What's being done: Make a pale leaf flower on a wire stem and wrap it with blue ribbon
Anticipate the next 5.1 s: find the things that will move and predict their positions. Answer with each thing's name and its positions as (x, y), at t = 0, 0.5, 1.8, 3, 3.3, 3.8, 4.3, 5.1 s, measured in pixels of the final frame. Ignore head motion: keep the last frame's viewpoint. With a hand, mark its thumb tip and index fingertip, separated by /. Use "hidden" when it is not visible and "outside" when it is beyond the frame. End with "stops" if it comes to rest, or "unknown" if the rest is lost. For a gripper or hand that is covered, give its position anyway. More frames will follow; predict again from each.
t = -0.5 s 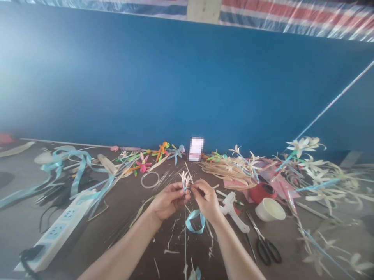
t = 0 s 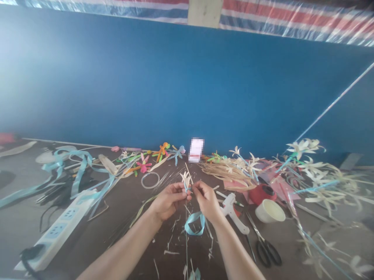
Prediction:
pale leaf flower on wire stem: (186, 183) (190, 182) (194, 179) (194, 180) (192, 178) (192, 176) (204, 180) (206, 184)
left hand: (188, 194)/(189, 187) (190, 193)/(190, 186) (193, 189)/(192, 183) (192, 192)/(191, 194) (191, 190)/(190, 192) (191, 186)/(190, 189) (192, 189)/(196, 190) (200, 196)/(200, 199)
right hand: (194, 187)/(192, 192) (194, 189)/(193, 190) (194, 186)/(194, 186) (195, 189)/(195, 190) (195, 187)/(198, 190) (194, 189)/(193, 190) (197, 187)/(197, 191) (201, 192)/(204, 195)

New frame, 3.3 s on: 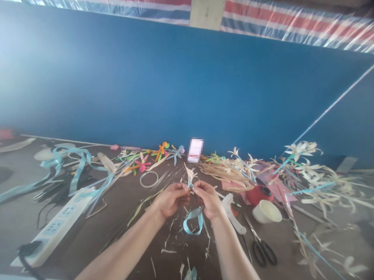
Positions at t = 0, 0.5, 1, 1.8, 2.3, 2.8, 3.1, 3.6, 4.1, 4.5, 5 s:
pale leaf flower on wire stem: (191, 177) (191, 175) (202, 180) (205, 183) (200, 181) (202, 180) (206, 183) (207, 182) (206, 185) (203, 180) (204, 177)
left hand: (190, 189)/(188, 191) (189, 186)/(188, 189) (191, 188)/(194, 190) (198, 195)/(198, 198) (195, 190)/(194, 194) (193, 189)/(195, 193) (195, 192)/(198, 198) (198, 190)/(199, 198) (197, 198)/(196, 197) (197, 193)/(193, 193) (196, 190)/(194, 189)
right hand: (194, 187)/(196, 190) (192, 188)/(192, 190) (195, 186)/(195, 190) (200, 191)/(203, 194) (198, 189)/(198, 193) (196, 190)/(196, 193) (199, 188)/(197, 192) (201, 188)/(203, 193) (202, 193)/(202, 195) (198, 191)/(199, 193) (198, 185)/(198, 191)

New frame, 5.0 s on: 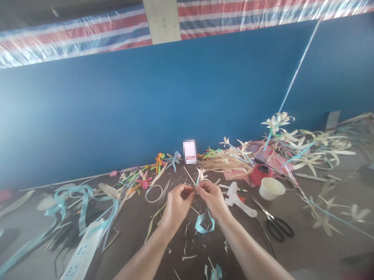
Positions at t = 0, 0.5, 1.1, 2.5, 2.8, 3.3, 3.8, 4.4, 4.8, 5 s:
left hand: (195, 191)/(194, 191) (193, 192)/(194, 193) (192, 188)/(190, 191) (195, 191)/(195, 185) (192, 189)/(193, 181) (195, 188)/(197, 183) (194, 188)/(194, 186) stops

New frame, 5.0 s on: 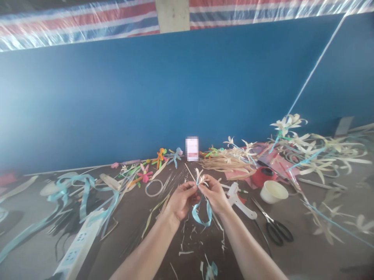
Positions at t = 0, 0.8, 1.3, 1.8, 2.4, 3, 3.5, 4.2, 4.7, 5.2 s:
pale leaf flower on wire stem: (199, 179) (195, 175) (200, 181) (201, 193) (196, 183) (194, 181) (194, 180) (194, 179) (193, 177) (191, 178)
light blue ribbon strip: (202, 222) (201, 224) (200, 226) stops
left hand: (198, 186)/(197, 185) (197, 181)/(196, 180) (197, 187)/(198, 187) (201, 200)/(199, 202) (198, 188)/(197, 191) (195, 184)/(197, 184) (195, 186)/(196, 181) (194, 183)/(197, 181) (192, 181)/(193, 182) (192, 183)/(193, 183)
right hand: (200, 185)/(201, 185) (198, 180)/(199, 180) (200, 181)/(201, 184) (201, 192)/(200, 194) (200, 184)/(197, 184) (196, 185)/(197, 186) (196, 184)/(195, 186) (196, 186)/(202, 188) (193, 183)/(198, 185) (193, 184)/(195, 184)

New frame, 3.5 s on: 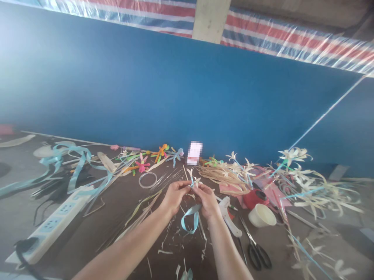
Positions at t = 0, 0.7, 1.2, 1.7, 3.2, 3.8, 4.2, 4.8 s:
pale leaf flower on wire stem: (193, 182) (194, 181) (194, 179) (192, 179) (187, 181) (134, 144) (144, 153) (190, 182)
light blue ribbon strip: (189, 231) (189, 230) (189, 230) (190, 230) (191, 233) (183, 172) (183, 175) (191, 198)
left hand: (193, 188)/(194, 183) (194, 184)/(196, 184) (192, 182)/(192, 184) (191, 183)/(192, 184) (189, 185)/(190, 185) (139, 149)/(137, 148) (146, 160)/(147, 158) (191, 185)/(192, 188)
right hand: (194, 186)/(192, 188) (195, 188)/(199, 191) (192, 184)/(196, 187) (192, 185)/(193, 186) (192, 186)/(192, 190) (213, 188)/(211, 188) (223, 168)/(221, 165) (190, 189)/(187, 186)

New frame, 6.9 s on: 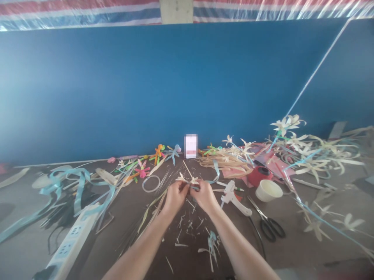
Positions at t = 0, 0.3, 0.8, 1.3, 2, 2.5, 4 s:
light blue ribbon strip: (197, 189) (196, 189) (196, 189) (196, 201) (199, 202) stops

